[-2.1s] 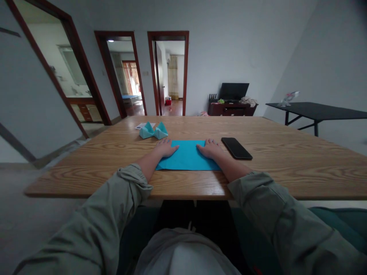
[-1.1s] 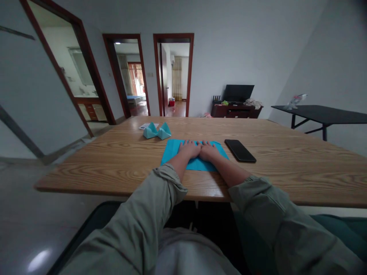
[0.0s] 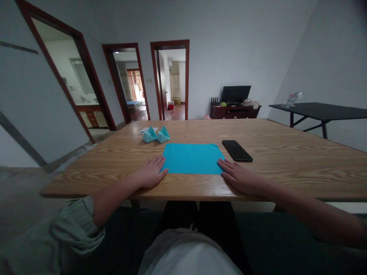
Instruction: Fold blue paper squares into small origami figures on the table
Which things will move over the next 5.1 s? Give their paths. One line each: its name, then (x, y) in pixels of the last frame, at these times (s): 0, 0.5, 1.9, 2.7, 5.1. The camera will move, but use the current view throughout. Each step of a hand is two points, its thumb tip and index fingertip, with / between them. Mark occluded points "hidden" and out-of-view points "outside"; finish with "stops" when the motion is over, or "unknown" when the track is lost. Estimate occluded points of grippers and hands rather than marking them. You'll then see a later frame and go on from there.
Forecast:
left hand: (168, 169)/(166, 159) (162, 177)/(163, 166) (196, 170)/(195, 163) (199, 173)/(196, 160) (188, 164)/(186, 158)
right hand: (223, 175)/(217, 164) (232, 179)/(228, 166) (230, 154)/(229, 149) (221, 166)/(216, 160) (182, 153)/(185, 149)

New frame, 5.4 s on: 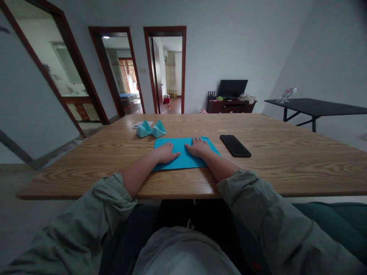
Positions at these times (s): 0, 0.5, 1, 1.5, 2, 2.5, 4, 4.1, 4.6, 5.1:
pale blue origami paper: (159, 130) (159, 130) (159, 130) (159, 130) (159, 130) hidden (183, 132) (183, 133) (178, 132) (186, 132)
left hand: (180, 154)/(173, 146) (175, 146)/(167, 139) (187, 143)/(186, 140) (175, 145)/(169, 139) (169, 145)/(167, 140) unknown
right hand: (186, 144)/(193, 138) (190, 143)/(200, 138) (182, 147)/(185, 140) (196, 143)/(198, 138) (211, 149)/(208, 142) (209, 140)/(205, 134) (188, 131)/(190, 137) (187, 133)/(188, 139) (181, 141)/(180, 126) (185, 136)/(181, 133)

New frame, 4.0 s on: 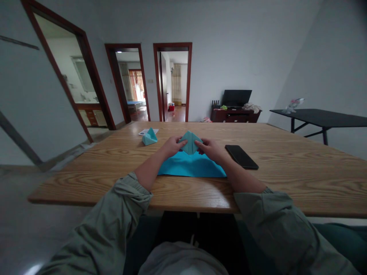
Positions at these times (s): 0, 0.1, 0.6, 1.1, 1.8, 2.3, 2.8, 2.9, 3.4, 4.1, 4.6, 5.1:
right hand: (195, 142)/(197, 148) (194, 144)/(195, 149) (187, 152)/(187, 137) (191, 147)/(188, 143) (193, 146)/(190, 138) (201, 146)/(195, 137) (195, 152)/(189, 142) (194, 152)/(190, 141) (195, 149)/(193, 145) (196, 143)/(193, 147) (194, 149)/(193, 148) (198, 143)/(195, 143)

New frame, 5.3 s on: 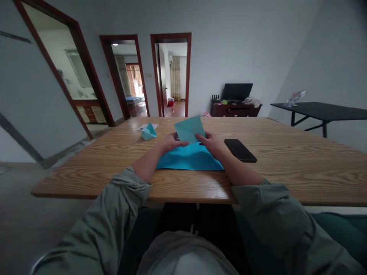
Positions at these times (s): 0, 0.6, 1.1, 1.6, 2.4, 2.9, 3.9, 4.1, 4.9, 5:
pale blue origami paper: (190, 131) (191, 135) (188, 129) (187, 133) (189, 133) (185, 136) (191, 133) (192, 133) (186, 132) (186, 132)
left hand: (189, 143)/(187, 138) (187, 138)/(186, 136) (193, 139)/(186, 135) (187, 139)/(185, 134) (175, 135)/(176, 132) (182, 141)/(179, 130) (186, 136)/(190, 130) (190, 143)/(190, 132) (189, 139)/(188, 136) (190, 137)/(188, 135)
right hand: (197, 135)/(194, 136) (192, 141)/(192, 139) (187, 145)/(187, 131) (190, 141)/(186, 135) (203, 138)/(198, 131) (197, 142)/(194, 137) (191, 143)/(190, 132) (191, 142)/(191, 132) (194, 141)/(194, 141) (194, 140)/(193, 140)

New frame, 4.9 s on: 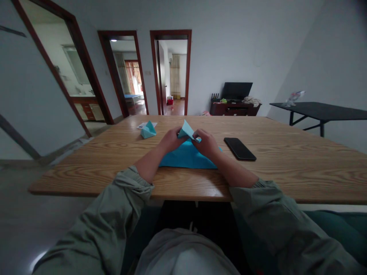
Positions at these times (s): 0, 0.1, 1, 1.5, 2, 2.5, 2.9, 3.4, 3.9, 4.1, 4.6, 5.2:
pale blue origami paper: (186, 131) (187, 131) (185, 137) (179, 132) (178, 131) (179, 132) (179, 133) (189, 128) (181, 133) (187, 135) (186, 139) (189, 137)
left hand: (189, 137)/(188, 135) (190, 135)/(188, 133) (188, 129)/(183, 123) (169, 114)/(167, 117) (163, 115)/(162, 115) (165, 117)/(164, 118) (164, 117)/(163, 121) (173, 126)/(173, 123) (182, 127)/(182, 133) (189, 132)/(186, 136) (191, 134)/(186, 136) (188, 136)/(188, 138)
right hand: (194, 140)/(194, 139) (194, 139)/(193, 138) (196, 135)/(191, 133) (198, 141)/(198, 142) (200, 134)/(200, 139) (200, 135)/(201, 139) (201, 134)/(202, 139) (207, 126)/(207, 133) (189, 140)/(186, 140) (190, 137)/(189, 136) (188, 139)/(189, 138) (193, 135)/(194, 136)

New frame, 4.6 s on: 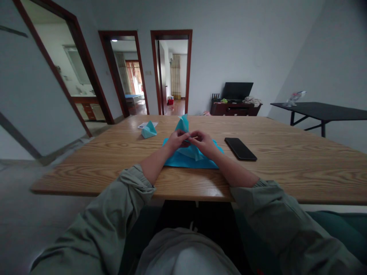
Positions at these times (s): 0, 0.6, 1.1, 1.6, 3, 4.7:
pale blue origami paper: (187, 138) (190, 137) (191, 133) (192, 146) (193, 149) (187, 151)
left hand: (191, 133)/(187, 135) (189, 135)/(188, 138) (169, 123)/(168, 127) (167, 140)/(166, 143) (191, 151)/(188, 142) (177, 143)/(171, 137)
right hand: (189, 139)/(190, 138) (194, 135)/(194, 135) (208, 132)/(207, 133) (214, 145)/(218, 147) (189, 140)/(189, 134) (192, 144)/(194, 139)

